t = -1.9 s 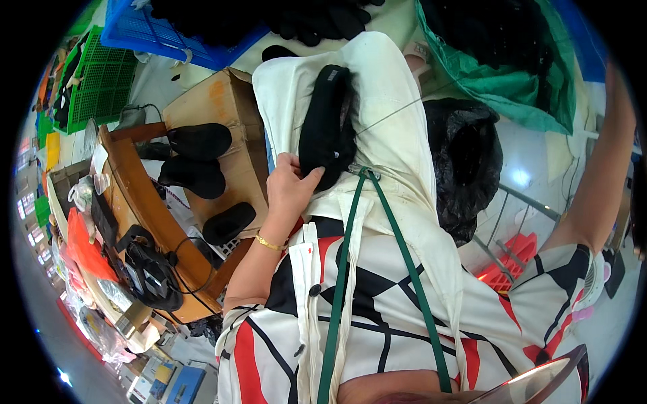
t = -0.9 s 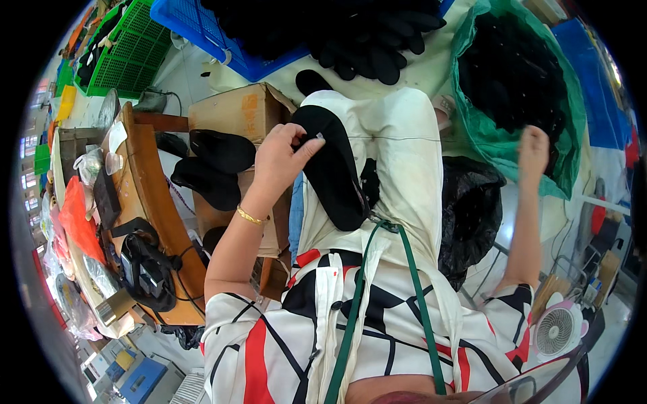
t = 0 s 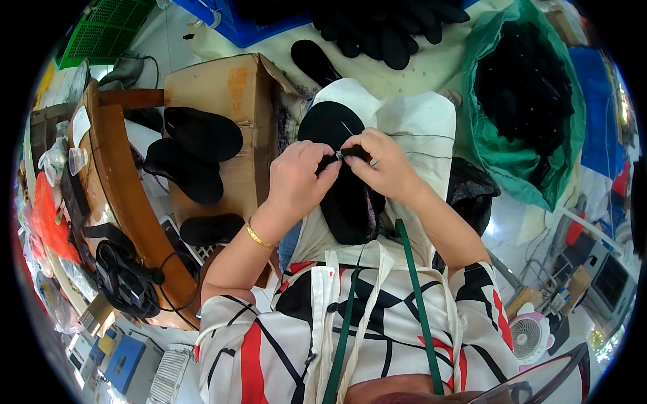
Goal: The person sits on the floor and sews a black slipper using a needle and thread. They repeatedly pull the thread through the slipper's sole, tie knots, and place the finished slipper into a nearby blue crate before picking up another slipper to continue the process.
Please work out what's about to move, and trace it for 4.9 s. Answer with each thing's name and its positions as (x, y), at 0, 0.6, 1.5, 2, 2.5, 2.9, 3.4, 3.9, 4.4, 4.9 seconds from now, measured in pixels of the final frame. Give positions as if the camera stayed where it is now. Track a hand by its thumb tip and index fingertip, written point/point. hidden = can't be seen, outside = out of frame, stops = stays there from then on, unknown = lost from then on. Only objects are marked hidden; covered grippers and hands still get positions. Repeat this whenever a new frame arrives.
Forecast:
black slipper: (342, 177) (338, 173) (342, 172) (336, 170) (340, 171) (348, 178) (330, 176) stops
needle with black thread: (350, 133) (372, 165) (403, 123) (389, 168) (439, 181) (445, 201) (339, 153) (333, 151) (328, 147) (330, 146)
left hand: (334, 164)/(329, 156) (327, 139)/(322, 151) (327, 138)/(320, 150) (315, 135)/(312, 145) (315, 140)/(313, 132) (358, 155)/(326, 139) (321, 141)/(309, 139) (319, 139)/(311, 145) (318, 136)/(317, 144) (320, 135)/(317, 144)
right hand: (351, 162)/(347, 146) (370, 173)/(382, 172) (408, 111)/(400, 130) (422, 150)/(419, 180) (444, 187)/(437, 183) (457, 194)/(456, 184) (347, 166)/(345, 163) (341, 160)/(342, 154) (341, 165)/(343, 157) (341, 157)/(346, 153)

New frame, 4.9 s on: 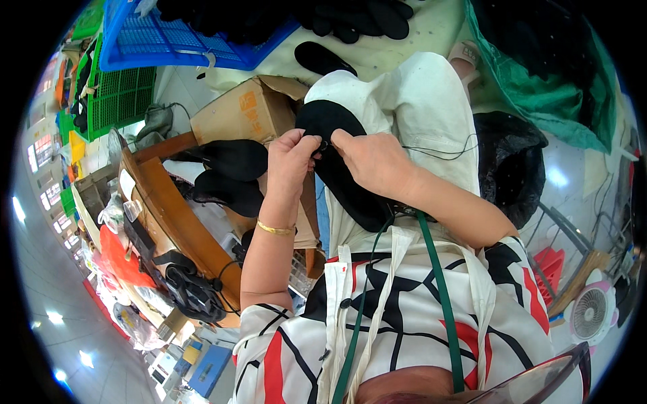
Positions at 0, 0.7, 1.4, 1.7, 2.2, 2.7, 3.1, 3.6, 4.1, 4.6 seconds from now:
black slipper: (338, 171) (339, 171) (350, 167) (355, 164) (352, 166) (356, 170) stops
needle with black thread: (330, 142) (332, 138) (329, 136) (351, 92) (371, 125) (370, 131) (372, 135) (377, 138) (388, 156) (387, 133)
left hand: (317, 136)/(316, 145) (320, 135)/(322, 141) (321, 129)/(332, 136) (329, 127)/(326, 136) (320, 124)/(319, 135) (366, 142)/(320, 130) (369, 144)/(330, 136) stops
right hand: (344, 150)/(347, 145) (341, 141)/(345, 133) (332, 134)/(336, 130) (342, 77)/(344, 78) (373, 115)/(379, 121) (374, 124)/(376, 130) (377, 130)/(381, 136) (383, 133)/(386, 139) (397, 154)/(393, 164) (395, 147)/(394, 142)

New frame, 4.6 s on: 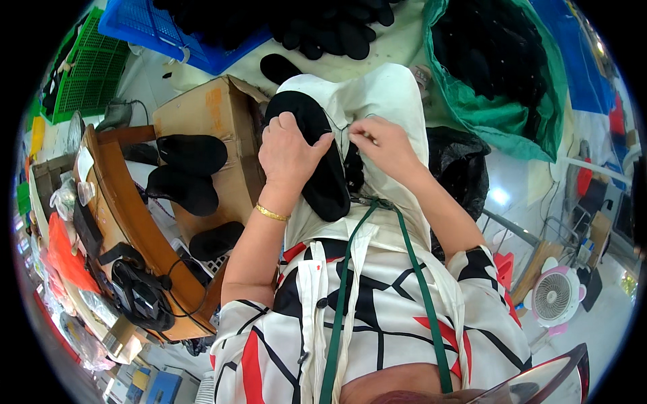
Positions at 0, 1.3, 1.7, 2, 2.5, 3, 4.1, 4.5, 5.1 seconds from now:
black slipper: (317, 162) (315, 163) (318, 157) (316, 161) (319, 154) (320, 160) (316, 148) (332, 188) (337, 204)
needle with black thread: (347, 128) hidden (568, 52) hidden hidden hidden hidden hidden (419, 168)
left hand: (325, 137)/(293, 127) (326, 136)/(291, 125) (302, 117)/(295, 114) (294, 122)/(289, 112) (300, 132)/(304, 113) (305, 135)/(299, 111) (313, 118)/(316, 97) (347, 162)/(351, 149) (365, 163)/(355, 166)

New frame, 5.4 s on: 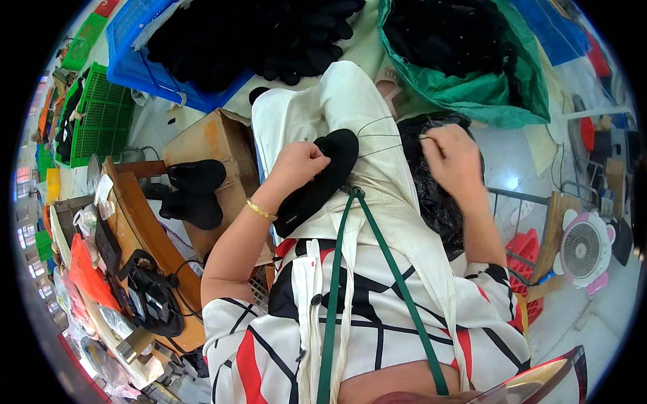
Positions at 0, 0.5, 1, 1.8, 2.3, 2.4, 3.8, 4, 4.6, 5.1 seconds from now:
needle with black thread: (419, 136) (335, 157) (320, 154) (502, 177) (484, 174) (482, 173) (365, 153) (356, 162) (328, 155) (316, 155)
left hand: (328, 161)/(320, 165) (322, 163)/(316, 165) (320, 159)/(318, 163) (311, 157)/(311, 164) (307, 150)/(304, 159) (314, 155)/(305, 162) (318, 146)/(317, 141) (321, 149)/(311, 149) (320, 165)/(318, 167) (321, 158)/(320, 162)
right hand: (425, 144)/(428, 139) (349, 157)/(349, 155) (327, 153)/(327, 149) (512, 174)/(510, 176) (499, 175)/(497, 174) (497, 175)/(495, 174) (376, 153)/(376, 147) (358, 168)/(362, 165) (338, 155)/(339, 153) (326, 151)/(327, 151)

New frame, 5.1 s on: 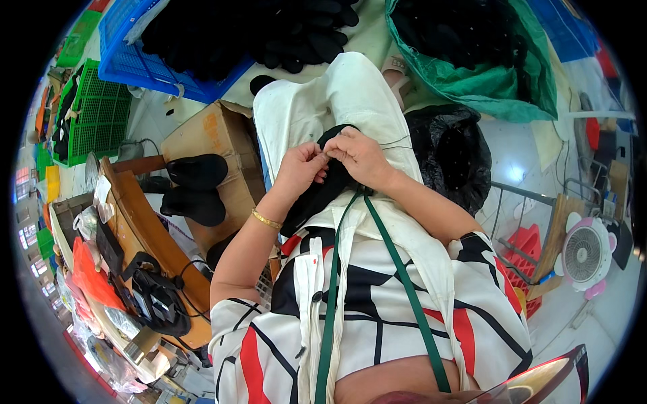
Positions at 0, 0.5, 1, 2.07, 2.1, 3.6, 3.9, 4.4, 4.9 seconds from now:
needle with black thread: (323, 153) (513, 137) (508, 147) (450, 121) (429, 124) (337, 149) (334, 149) (332, 161) (385, 142)
left hand: (328, 155)/(328, 159) (332, 158)/(330, 159) (332, 158)/(325, 160) (332, 143)/(327, 144) (329, 143)/(324, 144) (328, 145)/(328, 148) (327, 144)/(326, 149) (318, 144)/(318, 147) (318, 151)/(314, 150)
right hand: (334, 149)/(335, 149) (530, 135)/(527, 142) (521, 144)/(518, 148) (464, 112)/(462, 108) (439, 118)/(438, 116) (347, 157)/(351, 148) (345, 156)/(350, 149) (337, 179)/(347, 166) (388, 152)/(387, 152)

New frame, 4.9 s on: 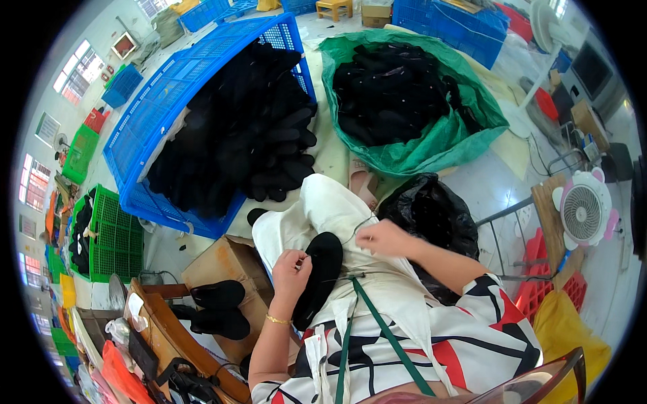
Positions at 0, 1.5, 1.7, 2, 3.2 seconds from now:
black slipper: (318, 279) (301, 264) (294, 269) (293, 270) (365, 123)
left hand: (307, 259)/(304, 259) (309, 279)/(309, 276) (309, 273)/(304, 283) (304, 273)/(297, 276) (296, 251)/(293, 243)
right hand: (361, 242)/(361, 242) (320, 245)/(328, 245) (307, 252)/(322, 248) (311, 246)/(319, 251) (388, 132)/(378, 136)

